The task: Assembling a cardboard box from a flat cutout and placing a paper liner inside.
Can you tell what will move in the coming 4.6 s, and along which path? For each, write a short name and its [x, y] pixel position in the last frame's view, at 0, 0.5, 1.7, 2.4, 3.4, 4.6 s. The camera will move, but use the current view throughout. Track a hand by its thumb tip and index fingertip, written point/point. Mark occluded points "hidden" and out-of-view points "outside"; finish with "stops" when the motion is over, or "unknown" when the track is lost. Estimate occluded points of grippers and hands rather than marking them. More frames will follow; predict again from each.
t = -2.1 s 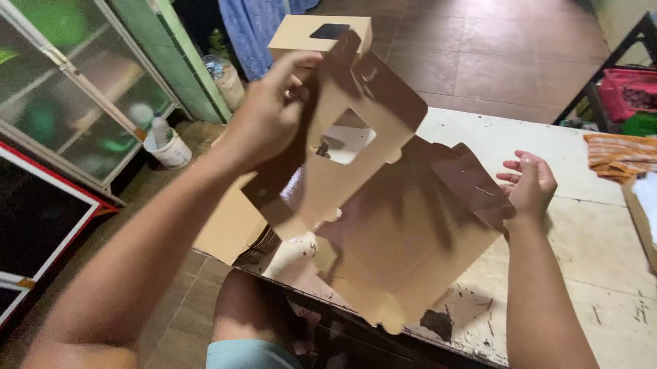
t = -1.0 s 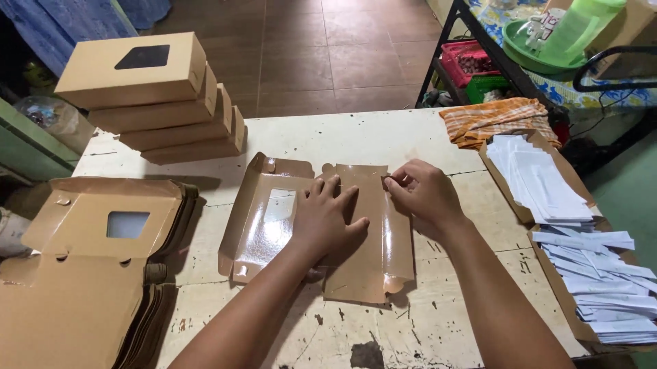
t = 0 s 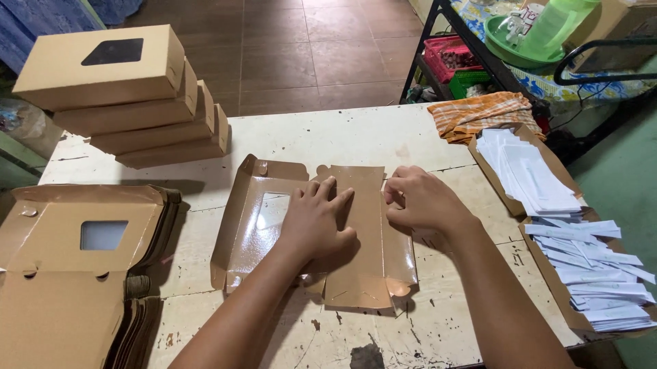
brown cardboard box cutout with window: [318, 236] [322, 236] [337, 236] [339, 236] [338, 233] [331, 253]
left hand: [350, 231]/[350, 192] [354, 235]/[358, 193] [337, 203]/[337, 183] [336, 204]/[337, 183] [342, 204]/[322, 164] [336, 214]/[338, 183]
right hand: [386, 212]/[395, 207] [403, 187]/[396, 186] [368, 193]/[389, 204] [368, 192]/[387, 211] [392, 191]/[383, 169] [366, 199]/[373, 216]

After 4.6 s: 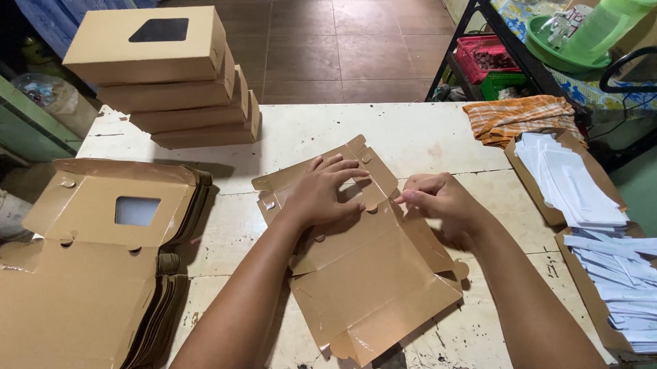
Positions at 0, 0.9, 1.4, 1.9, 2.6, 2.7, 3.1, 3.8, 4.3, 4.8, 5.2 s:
brown cardboard box cutout with window: [357, 248] [360, 248] [361, 247] [369, 249] [365, 266] [366, 265] [366, 265] [368, 262] stops
left hand: [365, 209]/[368, 178] [363, 211]/[367, 166] [338, 174]/[343, 157] [350, 182]/[351, 173] [362, 196]/[363, 193] stops
right hand: [398, 197]/[404, 214] [403, 200]/[384, 206] [397, 195]/[393, 196] [410, 177]/[405, 175] [396, 201]/[412, 202] [398, 201]/[414, 203] [391, 200]/[416, 210] [387, 200]/[413, 197] [416, 197]/[403, 159] [403, 182]/[401, 166] [403, 185]/[391, 172]

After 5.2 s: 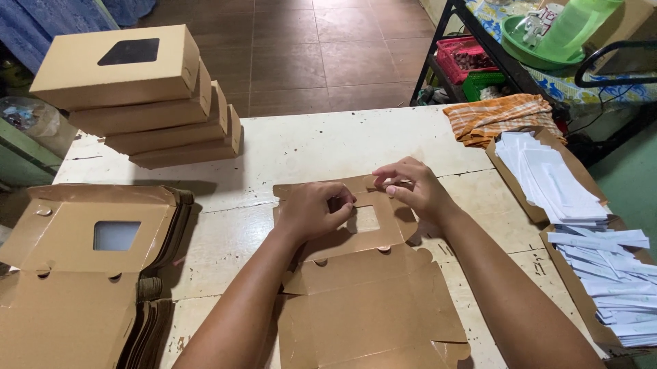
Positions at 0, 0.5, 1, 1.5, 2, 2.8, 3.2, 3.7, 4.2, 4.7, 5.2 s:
brown cardboard box cutout with window: [359, 274] [358, 274] [358, 274] [358, 273] [361, 273] [372, 266] [373, 266] [375, 266] [373, 261] [369, 265] [367, 270]
left hand: [350, 207]/[348, 205] [350, 207]/[348, 205] [350, 208]/[347, 206] [350, 207]/[347, 205] [346, 208]/[347, 206] [315, 179]/[293, 138] [318, 180]/[301, 139] [322, 185]/[313, 144] [315, 182]/[320, 146] [308, 180]/[321, 163] [330, 187]/[332, 189]
right hand: [387, 192]/[374, 180] [380, 190]/[371, 184] [379, 189]/[371, 186] [394, 192]/[370, 178] [383, 190]/[373, 166] [397, 169]/[395, 159] [399, 169]/[398, 158] [398, 167]/[395, 157] [402, 163]/[401, 153] [397, 191]/[383, 151] [412, 192]/[383, 167]

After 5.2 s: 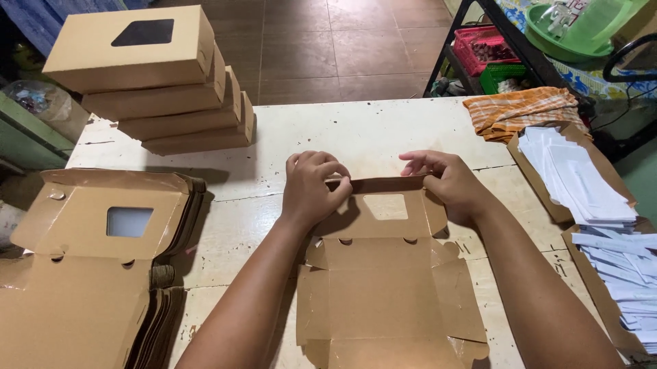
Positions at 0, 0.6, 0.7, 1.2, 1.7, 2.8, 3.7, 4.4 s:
brown cardboard box cutout with window: [380, 264] [380, 265] [379, 264] [379, 266] [382, 263] [386, 263] [384, 262] [392, 246]
left hand: [344, 179]/[346, 181] [350, 180]/[347, 193] [350, 181]/[347, 192] [352, 183]/[352, 188] [336, 176]/[328, 137] [353, 203]/[366, 161] [362, 207]/[359, 182] [360, 197]/[358, 175]
right hand: [430, 187]/[400, 160] [393, 205]/[395, 191] [394, 207]/[394, 192] [398, 195]/[394, 187] [422, 177]/[424, 173] [424, 174]/[425, 171] [420, 175]/[422, 165] [369, 232]/[371, 192]

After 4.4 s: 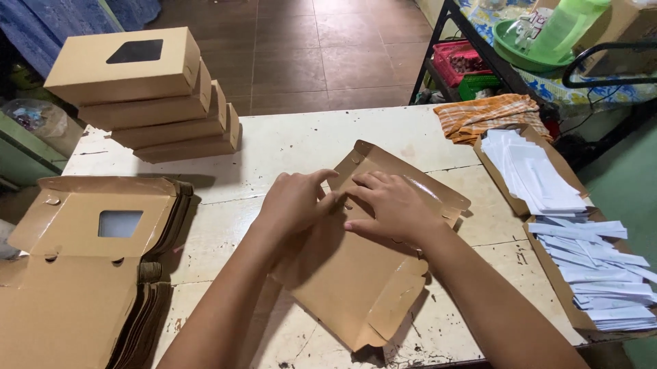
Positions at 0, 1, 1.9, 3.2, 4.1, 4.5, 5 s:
brown cardboard box cutout with window: [368, 241] [366, 234] [363, 227] [371, 215] [376, 215] [382, 205] [386, 204]
left hand: [335, 196]/[335, 176] [348, 218]/[338, 208] [321, 191]/[319, 163] [338, 213]/[340, 182] [301, 182]/[305, 153] [292, 176]/[294, 167] [291, 178]/[303, 182]
right hand: [345, 229]/[348, 193] [362, 205]/[358, 192] [344, 237]/[346, 189] [350, 216]/[361, 174] [359, 230]/[341, 185] [352, 225]/[350, 182] [354, 222]/[353, 180]

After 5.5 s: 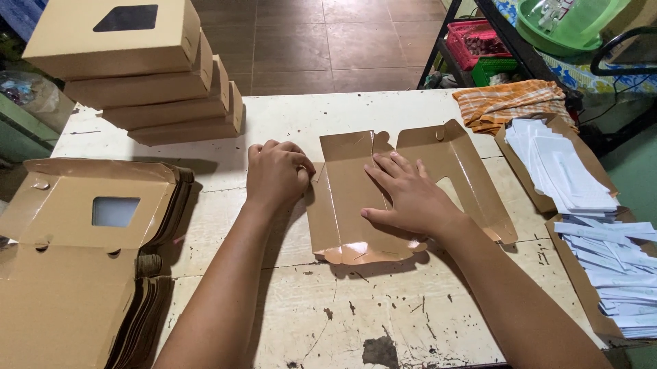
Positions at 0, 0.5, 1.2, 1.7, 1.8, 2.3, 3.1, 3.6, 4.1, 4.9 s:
brown cardboard box cutout with window: [400, 196] [401, 195] [406, 198] [408, 200] [408, 200] [407, 200] [397, 187] [395, 185] [413, 176] [413, 181]
left hand: [302, 168]/[313, 172] [316, 165]/[315, 160] [319, 164]/[323, 130] [351, 208]/[355, 164] [350, 211]/[354, 166] [353, 210]/[357, 161] [316, 166]/[315, 162] [326, 164]/[318, 141] [360, 206]/[369, 147] [356, 212]/[374, 167]
right hand: [366, 214]/[366, 170] [367, 214]/[366, 170] [357, 249]/[350, 186] [374, 221]/[355, 175] [376, 221]/[356, 174] [375, 221]/[356, 174] [385, 193]/[376, 169] [366, 208]/[360, 178] [431, 158]/[383, 168] [413, 163]/[388, 170]

